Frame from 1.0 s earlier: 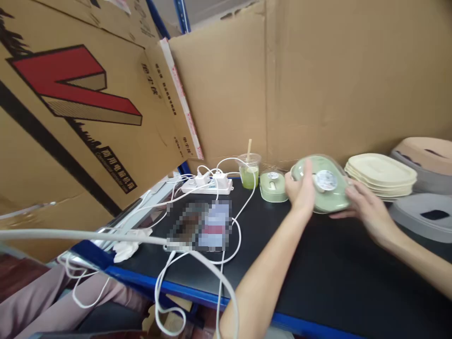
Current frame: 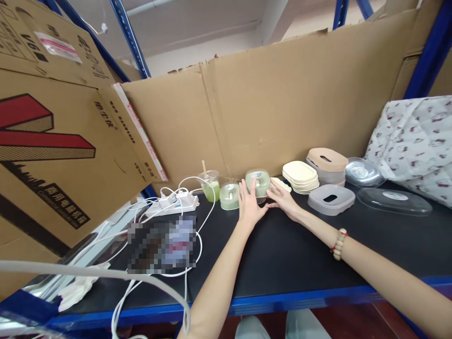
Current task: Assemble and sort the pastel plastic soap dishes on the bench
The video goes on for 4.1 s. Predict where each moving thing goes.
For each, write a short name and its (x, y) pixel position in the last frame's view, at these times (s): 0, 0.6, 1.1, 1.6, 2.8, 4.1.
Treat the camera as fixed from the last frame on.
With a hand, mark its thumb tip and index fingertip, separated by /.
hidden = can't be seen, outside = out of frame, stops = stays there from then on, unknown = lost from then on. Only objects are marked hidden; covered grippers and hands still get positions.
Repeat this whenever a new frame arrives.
pink slotted soap dish: (327, 159) (327, 159) (327, 159) (327, 159) (320, 148) (262, 184)
cream soap dish base: (299, 171) (299, 171) (298, 171) (290, 162) (258, 191) (262, 185)
left hand: (265, 205)/(252, 179) (255, 196)/(250, 179) (256, 192)/(250, 180) (259, 188)/(247, 177) (241, 182)/(250, 180) (259, 177)/(255, 176)
right hand: (265, 190)/(269, 177) (268, 191)/(261, 178) (298, 183)/(292, 180) (287, 174)/(287, 175) (320, 165)/(317, 163) (268, 191)/(266, 180)

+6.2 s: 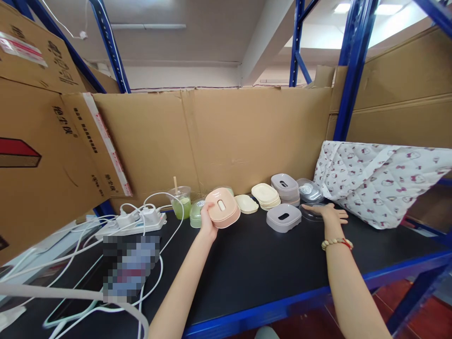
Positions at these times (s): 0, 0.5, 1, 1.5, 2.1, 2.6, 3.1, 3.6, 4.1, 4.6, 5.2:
pink slotted soap dish: (222, 207) (219, 207) (232, 210) (240, 220) (235, 210) (236, 212) (234, 215) (232, 212) (231, 214) (216, 205) (200, 193)
cream soap dish base: (222, 206) (222, 205) (237, 209) (244, 218) hidden hidden hidden hidden hidden hidden hidden
clear lid with sticker: (319, 212) (310, 204) (294, 191) (244, 214) (231, 214) (233, 214) (228, 217) (226, 218) (224, 219) (212, 206) (199, 191)
left hand: (215, 204)/(217, 199) (215, 203)/(218, 200) (231, 202)/(232, 203) (235, 203)/(244, 205) (239, 203)/(236, 197) (238, 203)/(225, 193) (238, 204)/(227, 195) (242, 207)/(229, 189) (240, 204)/(231, 194) (207, 191)/(208, 192) (209, 193)/(183, 189)

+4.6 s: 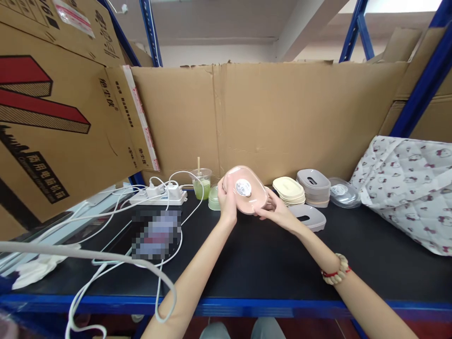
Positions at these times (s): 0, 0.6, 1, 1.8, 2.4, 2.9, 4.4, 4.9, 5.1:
pink slotted soap dish: (244, 190) (225, 176) (221, 189) stops
clear lid with sticker: (244, 189) (227, 173) (223, 183) (223, 181) stops
gray slotted soap dish: (313, 180) (313, 180) (313, 180) (313, 180) (313, 180) (315, 181) (238, 187) (240, 185) (248, 188)
cream soap dish base: hidden (263, 196) (263, 196) (263, 196) (266, 194) (267, 196) (266, 199) (276, 195) (275, 184)
left hand: (231, 175)/(231, 176) (232, 178)/(206, 170) (222, 182)/(213, 183) (221, 195)/(218, 181) (259, 208)/(264, 206) (259, 211)/(262, 213) (223, 178)/(229, 176) (223, 177)/(234, 179) (231, 180)/(243, 182)
right hand: (255, 207)/(255, 191) (266, 190)/(265, 182) (266, 191)/(264, 186) (253, 214)/(249, 195) (267, 202)/(260, 187) (309, 189)/(308, 185) (267, 210)/(264, 210) (275, 194)/(279, 193) (280, 185)/(285, 188)

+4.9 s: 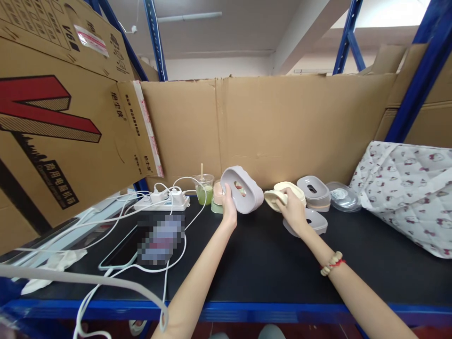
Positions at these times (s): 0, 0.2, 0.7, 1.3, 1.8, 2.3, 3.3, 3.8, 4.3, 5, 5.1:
gray slotted soap dish: (242, 189) (250, 192) (249, 193) (247, 198) (246, 198) (265, 208) (254, 198) stops
cream soap dish base: (277, 200) (275, 188) (260, 192) (248, 197) (245, 197) (247, 197) (252, 197) stops
left hand: (225, 183)/(236, 184) (233, 185)/(245, 187) (237, 182)/(241, 182) (241, 184)/(242, 186) (234, 185)/(236, 186) (264, 200)/(259, 197) (245, 187)/(246, 191) (242, 186)/(244, 187) (242, 186)/(244, 187) (246, 187)/(246, 190) (245, 187)/(246, 189)
right hand: (276, 198)/(279, 198) (280, 189)/(286, 192) (259, 202)/(265, 194) (254, 204)/(254, 197) (285, 187)/(283, 188) (272, 200)/(267, 191) (312, 187)/(311, 182) (340, 202)/(354, 200) (339, 203)/(352, 203) (334, 201)/(352, 206) (333, 200)/(353, 206)

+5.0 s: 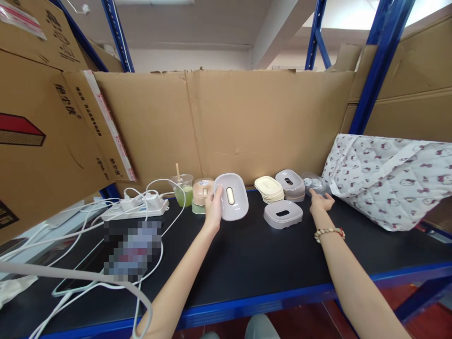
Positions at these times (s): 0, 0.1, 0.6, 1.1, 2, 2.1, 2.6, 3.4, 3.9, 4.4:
gray slotted soap dish: (231, 197) (231, 196) (231, 196) (229, 195) (224, 187) (223, 187) (233, 194) stops
clear lid with sticker: (316, 186) (315, 184) hidden hidden (234, 186) (236, 186) (238, 194) stops
left hand: (222, 185)/(223, 188) (222, 185)/(223, 187) (222, 184)/(225, 186) (218, 185)/(221, 184) (228, 184)/(211, 180) (226, 184)/(211, 180) (233, 188)/(225, 185) (238, 189)/(225, 183) (219, 186)/(223, 182) (235, 187)/(226, 184)

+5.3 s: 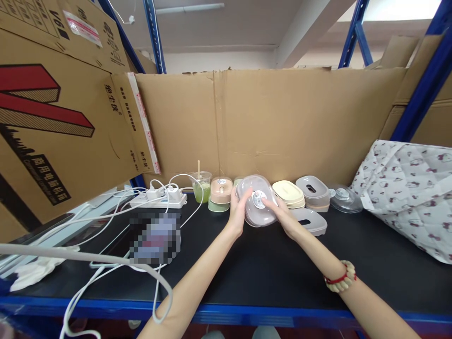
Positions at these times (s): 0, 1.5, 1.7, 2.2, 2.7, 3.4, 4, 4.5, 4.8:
gray slotted soap dish: (256, 200) (255, 200) (255, 200) (252, 200) (260, 196) (217, 221) stops
clear lid with sticker: (258, 200) (262, 200) (261, 201) (258, 202) (262, 196) (220, 214) stops
gray slotted soap dish: (312, 188) (312, 188) (312, 188) (312, 188) (312, 188) (312, 188) (313, 189) (290, 167) (246, 191)
left hand: (250, 189)/(244, 184) (236, 187)/(242, 188) (238, 187)/(243, 189) (257, 192)/(243, 188) (249, 184)/(241, 182) (260, 207)/(262, 206) (242, 218)/(248, 212) (254, 190)/(254, 191) (239, 188)/(238, 187)
right hand: (260, 196)/(256, 190) (254, 211)/(263, 179) (253, 211)/(261, 181) (252, 211)/(260, 181) (265, 193)/(260, 192) (266, 202)/(260, 194) (310, 200)/(311, 195) (288, 188)/(294, 182) (268, 200)/(267, 192)

